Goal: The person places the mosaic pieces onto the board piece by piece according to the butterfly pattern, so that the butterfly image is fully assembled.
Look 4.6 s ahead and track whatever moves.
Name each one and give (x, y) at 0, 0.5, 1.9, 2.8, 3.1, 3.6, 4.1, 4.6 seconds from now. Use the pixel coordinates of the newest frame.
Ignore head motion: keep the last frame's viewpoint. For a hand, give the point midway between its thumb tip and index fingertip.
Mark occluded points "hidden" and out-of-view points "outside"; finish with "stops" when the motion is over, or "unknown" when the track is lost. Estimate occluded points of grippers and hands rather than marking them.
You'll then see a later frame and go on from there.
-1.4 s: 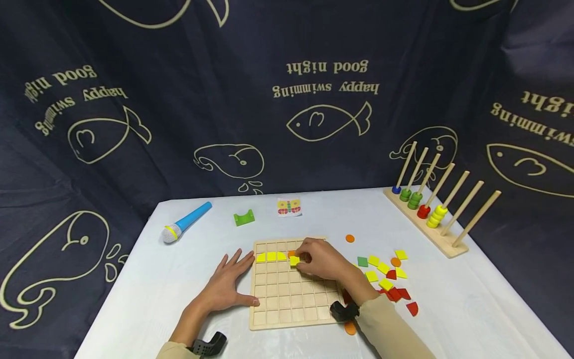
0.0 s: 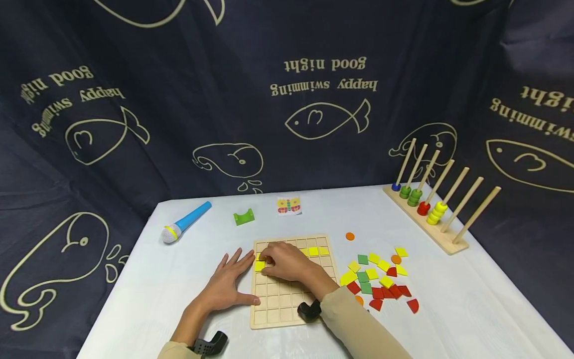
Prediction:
orange round tile: (350, 236) (350, 236) hidden (343, 240) (332, 243) (313, 249) (293, 257) (278, 262)
right hand: (262, 268) (267, 268) (329, 245) (342, 242) (329, 245) (311, 250) (291, 260) (275, 267)

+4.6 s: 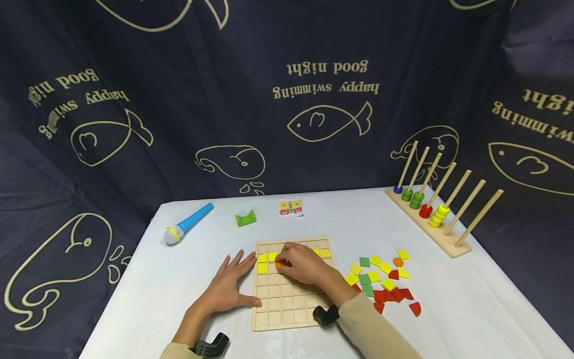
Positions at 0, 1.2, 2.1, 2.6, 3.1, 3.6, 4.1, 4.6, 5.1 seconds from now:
yellow square tile: (356, 268) (356, 268) (356, 268) (356, 268) (356, 268) (356, 268) (353, 265) (352, 263) (332, 263)
right hand: (277, 268) (281, 269) (314, 267) (345, 263) (359, 269) (357, 270) (354, 268) (354, 268) (334, 266)

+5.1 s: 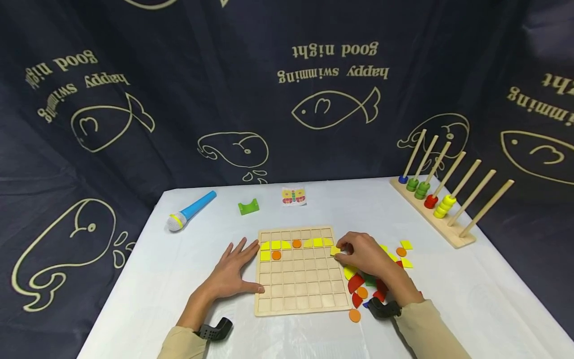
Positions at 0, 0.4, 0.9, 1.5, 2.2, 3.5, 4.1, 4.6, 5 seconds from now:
yellow square tile: (335, 251) (320, 251) (303, 254) (288, 253) stops
right hand: (337, 255) (322, 254) (305, 257) (290, 256) (291, 258) (345, 256) (373, 251) (370, 253) (361, 252)

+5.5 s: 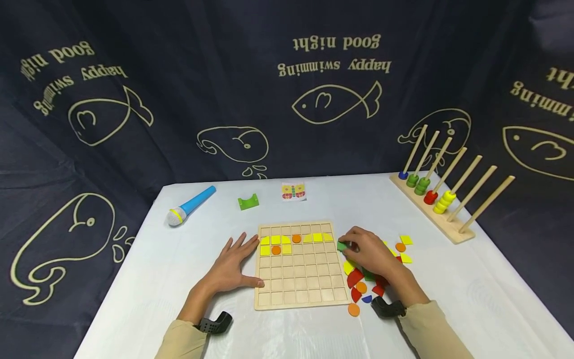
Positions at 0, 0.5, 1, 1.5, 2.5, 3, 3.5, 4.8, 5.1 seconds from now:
green square tile: (342, 246) (320, 248) (304, 248) (297, 249) stops
yellow square tile: (353, 262) (353, 262) (353, 262) (353, 262) (353, 262) (353, 262) (353, 262) (332, 249) (322, 247)
right hand: (342, 248) (320, 250) (303, 250) (296, 251) (323, 251) (342, 253) (355, 261) (332, 253) (323, 250)

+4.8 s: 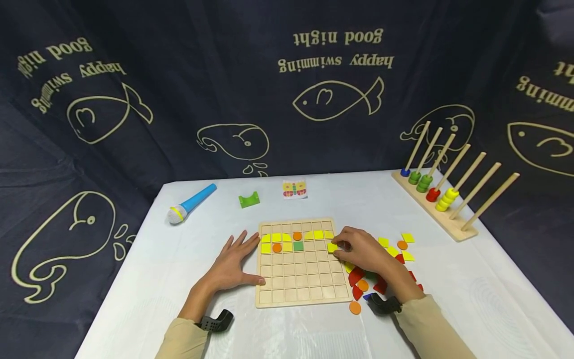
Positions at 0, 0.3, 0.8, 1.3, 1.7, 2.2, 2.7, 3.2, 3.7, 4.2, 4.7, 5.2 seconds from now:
yellow square tile: (333, 247) (323, 245) (311, 246) stops
orange round tile: (362, 284) (362, 284) (362, 284) (362, 284) (362, 284) (362, 284) (362, 284) (365, 283) (361, 281) (362, 278) (349, 262) (335, 253)
right hand: (333, 251) (325, 248) (313, 247) (310, 246) (320, 247) (345, 265) (362, 285) (361, 285) (367, 287) (364, 284) (350, 267) (336, 257)

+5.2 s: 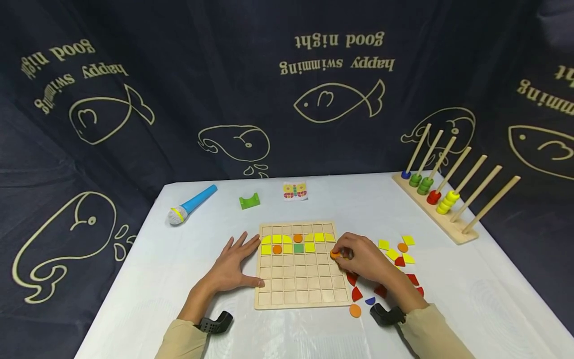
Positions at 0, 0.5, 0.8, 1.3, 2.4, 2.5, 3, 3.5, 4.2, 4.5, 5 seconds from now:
orange round tile: (335, 255) (325, 248) (323, 248) stops
yellow square tile: (384, 244) (384, 244) (384, 244) (384, 244) (384, 244) (384, 244) (384, 244) (384, 245) (384, 245) (376, 244) (354, 246)
right hand: (336, 259) (325, 252) (323, 251) (322, 251) (351, 257) (352, 260) (350, 263) (378, 250) (385, 248) (378, 247) (355, 249)

